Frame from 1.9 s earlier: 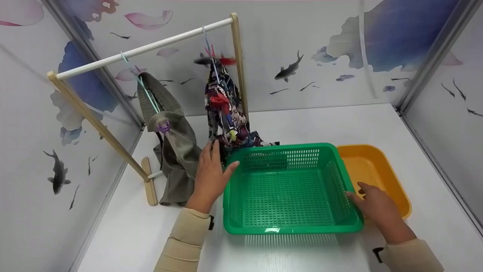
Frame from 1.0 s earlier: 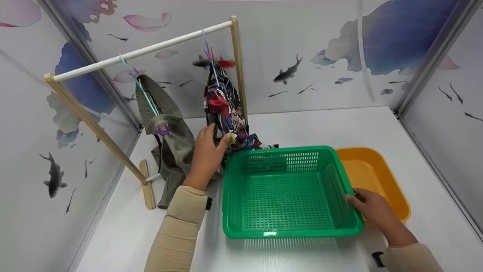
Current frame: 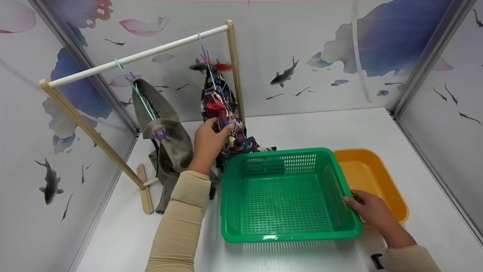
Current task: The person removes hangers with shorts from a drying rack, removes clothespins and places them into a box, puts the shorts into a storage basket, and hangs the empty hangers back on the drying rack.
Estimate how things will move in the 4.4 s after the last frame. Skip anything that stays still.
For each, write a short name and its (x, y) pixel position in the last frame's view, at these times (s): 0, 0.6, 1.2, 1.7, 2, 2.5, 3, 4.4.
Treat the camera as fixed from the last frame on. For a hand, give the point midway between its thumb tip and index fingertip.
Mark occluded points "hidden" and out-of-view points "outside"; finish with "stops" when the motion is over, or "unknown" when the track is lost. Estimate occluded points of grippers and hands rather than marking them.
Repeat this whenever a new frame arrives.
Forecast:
colorful patterned shorts: (225, 119) (226, 119) (226, 118) (226, 117) (225, 116) (222, 115) (219, 113) (216, 112)
light blue hanger: (209, 70) (210, 71) (209, 70) (208, 69) (206, 68) (202, 68) (196, 67) (190, 73)
red clothespin: (207, 58) (210, 58) (212, 57) (210, 57) (210, 56) (205, 53) (201, 49) (194, 46)
red clothespin: (216, 107) (214, 109) (212, 109) (209, 108) (207, 108) (203, 108) (198, 110) (194, 120)
left hand: (229, 122) (228, 122) (226, 124) (223, 123) (223, 124) (219, 125) (214, 127) (210, 134)

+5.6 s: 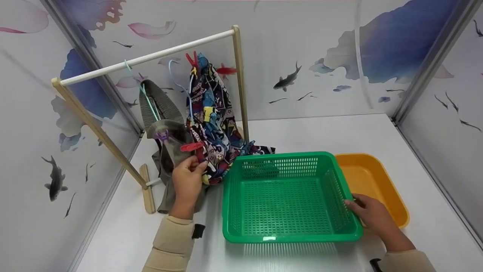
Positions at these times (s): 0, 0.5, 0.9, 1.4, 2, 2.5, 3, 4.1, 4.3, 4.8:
colorful patterned shorts: (214, 125) (211, 130) (212, 136) (218, 138) (227, 137) (240, 135) (243, 132) (266, 129) (267, 128) (269, 131)
light blue hanger: (189, 97) (187, 106) (189, 115) (196, 121) (195, 120) (194, 114) (189, 116) (201, 106) (201, 106) (196, 94)
red clothespin: (193, 60) (196, 66) (204, 71) (224, 76) (239, 78) (257, 76) (255, 77) (282, 74) (282, 74) (283, 67)
red clothespin: (192, 147) (186, 161) (178, 170) (175, 173) (168, 169) (164, 160) (162, 161) (165, 150) (165, 150) (163, 144)
left hand: (208, 161) (201, 174) (193, 183) (186, 184) (179, 179) (173, 171) (173, 171) (173, 161) (173, 161) (171, 157)
right hand: (347, 199) (348, 198) (348, 198) (348, 198) (348, 198) (348, 198) (332, 184) stops

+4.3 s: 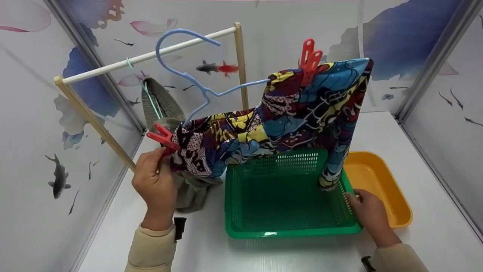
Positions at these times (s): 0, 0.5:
light blue hanger: (208, 91) (204, 77)

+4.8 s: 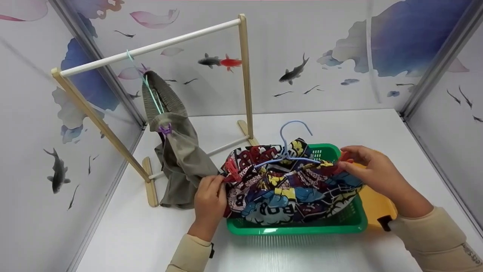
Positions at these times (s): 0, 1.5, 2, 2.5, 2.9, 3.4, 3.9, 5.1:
light blue hanger: (285, 155) (277, 154) (277, 155) (273, 155) (271, 155) (272, 157) (270, 158) (271, 161)
red clothespin: (341, 162) (335, 162) (336, 162) (335, 161) (334, 160) (339, 154) (343, 145) (364, 137)
red clothespin: (232, 172) (229, 174) (229, 174) (227, 175) (226, 176) (226, 176) (224, 178) (225, 180)
left hand: (227, 178) (226, 184) (226, 185) (225, 185) (222, 185) (222, 186) stops
right hand: (342, 158) (338, 163) (338, 162) (340, 161) (343, 159) (347, 152) (349, 144) (364, 136)

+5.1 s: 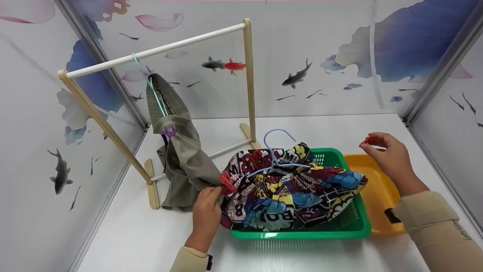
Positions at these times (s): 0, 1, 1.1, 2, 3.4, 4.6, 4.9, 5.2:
right hand: (367, 141) (365, 149) (365, 151) (357, 174) (350, 179) (361, 166) (365, 155) (371, 148)

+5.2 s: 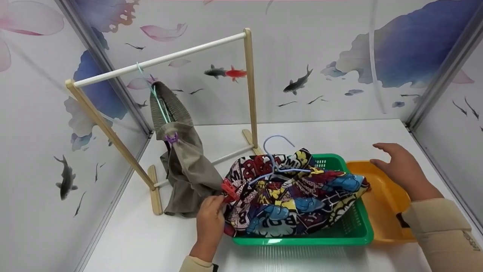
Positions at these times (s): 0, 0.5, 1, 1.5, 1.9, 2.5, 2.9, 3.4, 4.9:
light blue hanger: (274, 170) (274, 169) (274, 169) (275, 168) (276, 169) (279, 169) (281, 168) (284, 168) (286, 169)
right hand: (372, 154) (376, 154) (370, 162) (349, 168) (327, 179) (281, 190) (255, 194) (242, 188) (235, 190)

